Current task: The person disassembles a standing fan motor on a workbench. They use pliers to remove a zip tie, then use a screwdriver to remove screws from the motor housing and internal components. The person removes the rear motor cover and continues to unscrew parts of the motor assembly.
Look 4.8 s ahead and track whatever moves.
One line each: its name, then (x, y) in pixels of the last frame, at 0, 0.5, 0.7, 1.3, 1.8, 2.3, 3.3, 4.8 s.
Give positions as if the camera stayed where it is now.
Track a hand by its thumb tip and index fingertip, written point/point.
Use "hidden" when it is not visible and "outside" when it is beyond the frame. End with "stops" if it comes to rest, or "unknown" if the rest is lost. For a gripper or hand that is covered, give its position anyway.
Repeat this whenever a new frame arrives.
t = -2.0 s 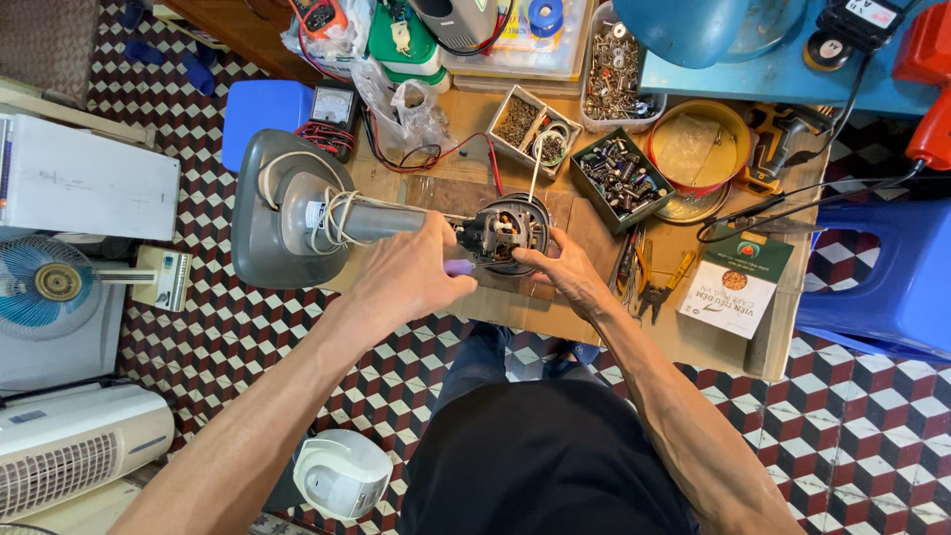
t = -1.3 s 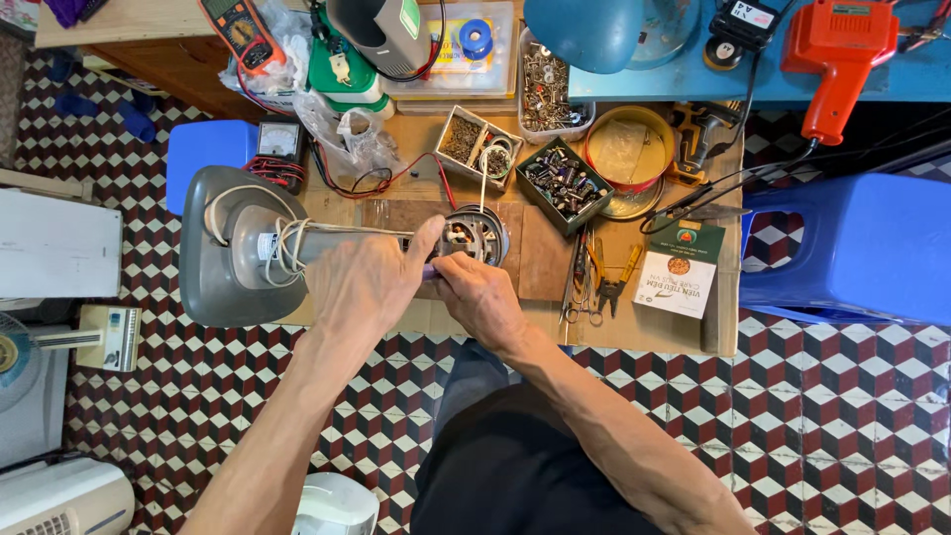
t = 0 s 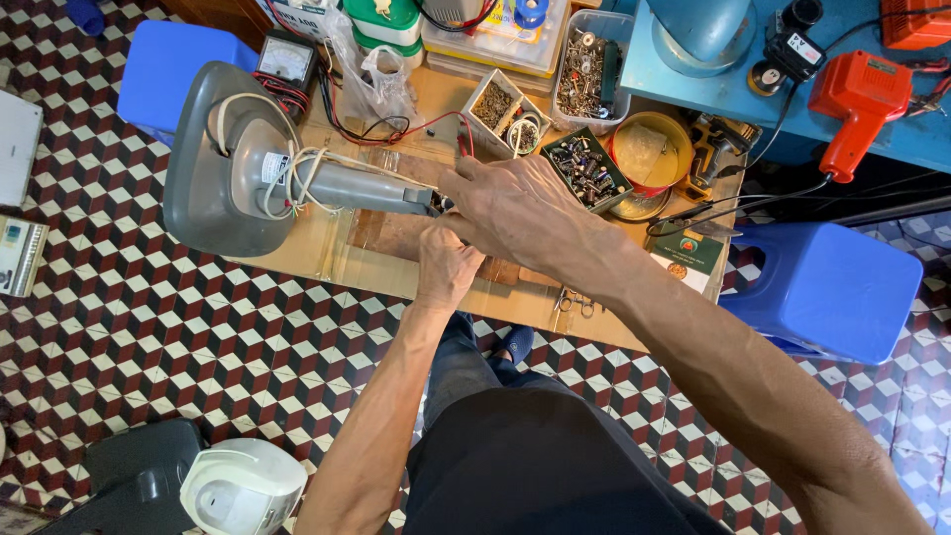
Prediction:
left hand: (490, 230)/(481, 222) (486, 229)/(476, 225) (482, 241)/(478, 235) (471, 246)/(472, 221) (479, 237)/(481, 215) (484, 234)/(478, 231) (491, 238)/(495, 218) (458, 188)/(468, 188)
right hand: (452, 232)/(452, 186) (436, 227)/(469, 200) (462, 230)/(452, 206) (449, 252)/(431, 218) (467, 223)/(456, 184) (452, 223)/(453, 187) (525, 243)/(511, 231) (606, 236)/(630, 238)

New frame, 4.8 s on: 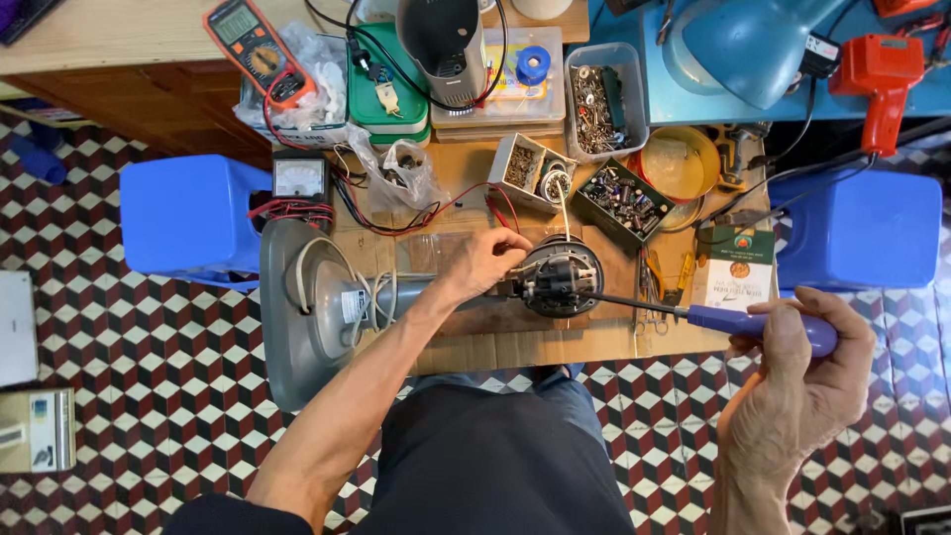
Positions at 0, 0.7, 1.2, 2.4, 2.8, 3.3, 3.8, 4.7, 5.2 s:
grey fan with exposed motor: (404, 296) (397, 274) (386, 283) stops
purple-handled screwdriver: (710, 317) (660, 336) (635, 314) (622, 311) (633, 311) (636, 312) (661, 331) (755, 359) (619, 313)
left hand: (519, 254)/(525, 249) (539, 271)/(545, 260) (527, 271)/(535, 255) (525, 269)/(536, 257) (519, 270)/(522, 258) (524, 266)/(529, 257) (522, 228)/(517, 227) (659, 224)/(669, 221) (476, 220)/(480, 194)
right hand: (783, 308)/(798, 300) (722, 347)/(746, 342) (677, 328)/(709, 315) (670, 324)/(698, 313) (682, 330)/(704, 320) (682, 332)/(702, 320) (720, 358)/(737, 348) (811, 379)/(806, 375) (652, 334)/(648, 329)

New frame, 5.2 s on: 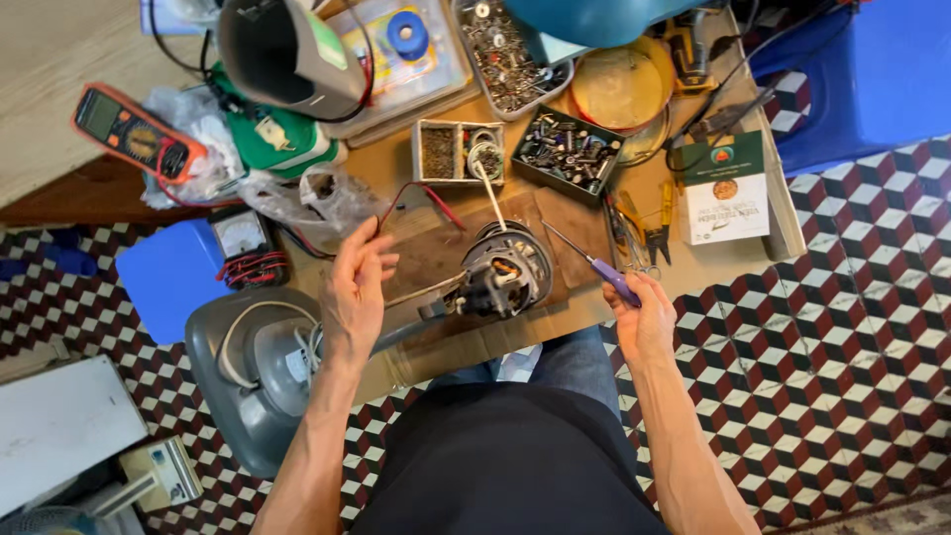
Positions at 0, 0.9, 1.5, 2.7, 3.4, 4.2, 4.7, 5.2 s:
grey fan with exposed motor: (379, 330) (345, 353) (310, 360) (379, 306) (341, 339) (336, 334) stops
purple-handled screwdriver: (597, 266) (573, 275) (541, 270) (542, 252) (551, 277) (520, 343) (531, 353) (533, 352)
left hand: (378, 251)/(378, 218) (497, 326)/(467, 266) (466, 326)/(436, 260) (462, 220)/(464, 235) (470, 326)/(426, 249) (471, 284)/(431, 218) stops
right hand: (636, 281)/(633, 274) (554, 285)/(551, 273) (527, 294)/(525, 279) (580, 256)/(581, 249) (553, 292)/(560, 279) (527, 361)/(524, 339) (540, 344)/(528, 346) (532, 340)/(514, 350)

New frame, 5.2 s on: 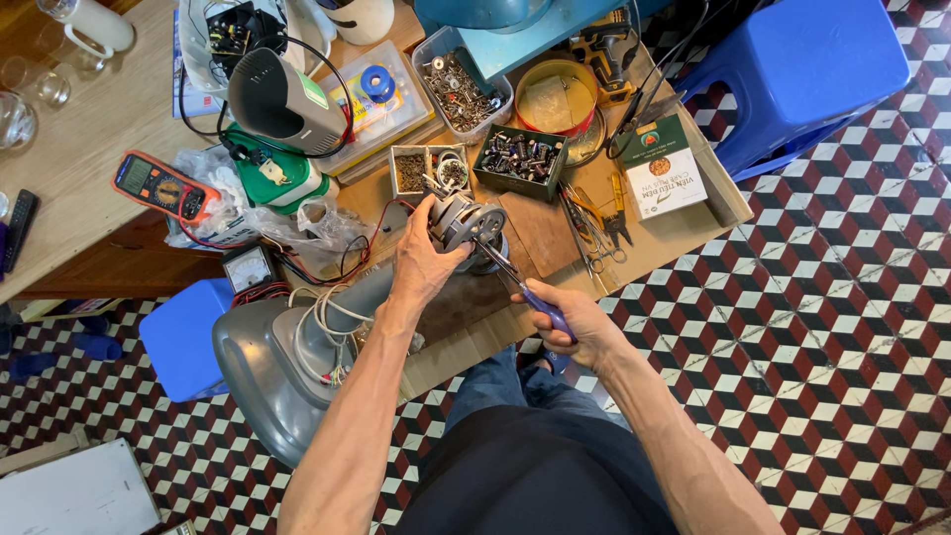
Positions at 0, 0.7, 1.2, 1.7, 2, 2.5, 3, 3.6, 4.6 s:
purple-handled screwdriver: (532, 297) (523, 270) (517, 255) (535, 274) (538, 272) (537, 276) (529, 263) stops
left hand: (468, 247)/(429, 194) (473, 257)/(440, 235) (522, 253)/(525, 266) (509, 253)/(528, 243) (519, 245)/(525, 254) (510, 252)/(532, 247) (511, 251)/(524, 251) (482, 251)/(483, 253) (493, 239)/(493, 248)
right hand: (529, 285)/(515, 300) (526, 280)/(540, 278) (529, 276)/(539, 272) (561, 282)/(555, 308) (539, 296)/(554, 278) (531, 265)/(541, 278) (530, 266)/(536, 286) (522, 272)/(541, 275) (517, 270)/(530, 271)

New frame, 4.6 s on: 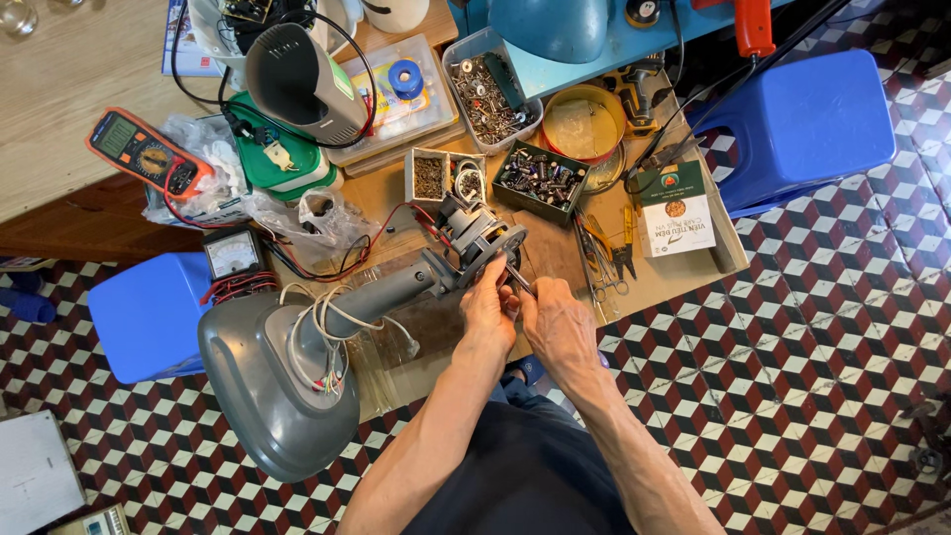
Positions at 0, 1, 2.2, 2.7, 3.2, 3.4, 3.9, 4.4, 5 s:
grey fan with exposed motor: (371, 300) (371, 300) (371, 300) (371, 300) (371, 300) (371, 300) (351, 289) (381, 269) (376, 272)
purple-handled screwdriver: (529, 290) (518, 281) (589, 381) (588, 353) (569, 328) (560, 316) (532, 315) (529, 302) (538, 299)
left hand: (499, 257)/(497, 266) (497, 255)/(499, 269) (483, 306)/(483, 297) (437, 195)/(445, 202) (234, 42)/(252, 51) (368, 164)/(342, 138) (465, 262)/(433, 201) (500, 231)/(472, 175) (486, 215)/(463, 169)
right hand: (525, 295)/(537, 297) (519, 290)/(531, 290) (582, 326)/(569, 331) (581, 347)/(570, 346) (558, 337)/(563, 319) (552, 332)/(558, 322) (536, 329)/(533, 316) (534, 315)/(526, 303) (547, 311)/(534, 301)

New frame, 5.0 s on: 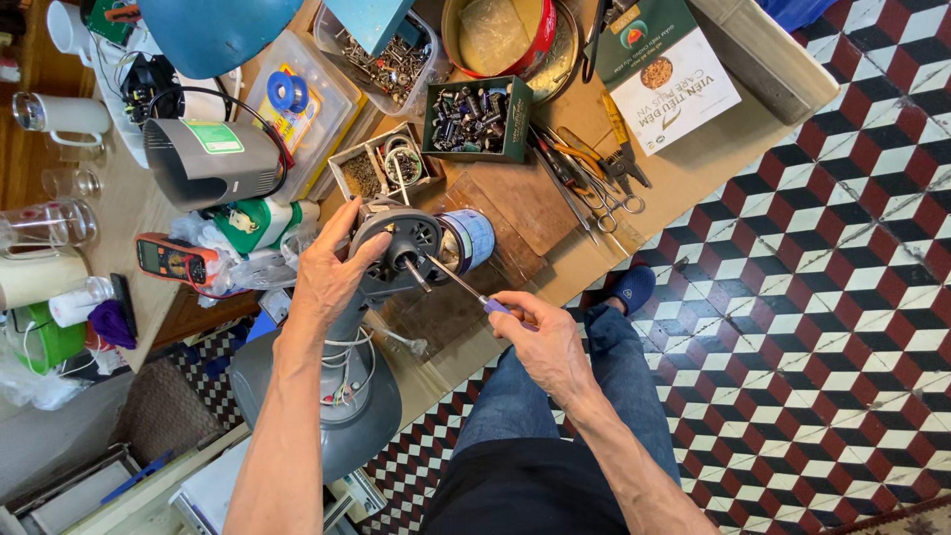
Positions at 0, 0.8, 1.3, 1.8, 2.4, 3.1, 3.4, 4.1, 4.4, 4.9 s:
grey fan with exposed motor: (342, 327) (337, 325) (341, 325) (342, 327) (347, 328) (349, 338) (351, 339) (369, 337) (380, 339) (396, 337)
purple-handled screwdriver: (487, 303) (484, 303) (485, 304) (485, 304) (490, 322) (505, 315) (501, 302) (501, 281) (513, 294) (538, 291)
left hand: (385, 243)/(356, 200) (387, 239)/(362, 198) (390, 242)/(364, 201) (392, 241)/(367, 200) (411, 253)/(371, 207) (416, 259)/(373, 217) (419, 262)/(377, 220) (361, 258)/(346, 216) (355, 266)/(344, 225) (458, 324)/(476, 311)
right hand: (494, 317)/(491, 303) (491, 313)/(485, 303) (493, 314)/(486, 305) (489, 314)/(491, 297) (485, 309)/(472, 319) (493, 297)/(488, 316) (490, 309)/(496, 308) (503, 291)/(524, 288) (486, 285)/(500, 293) (509, 276)/(520, 285)

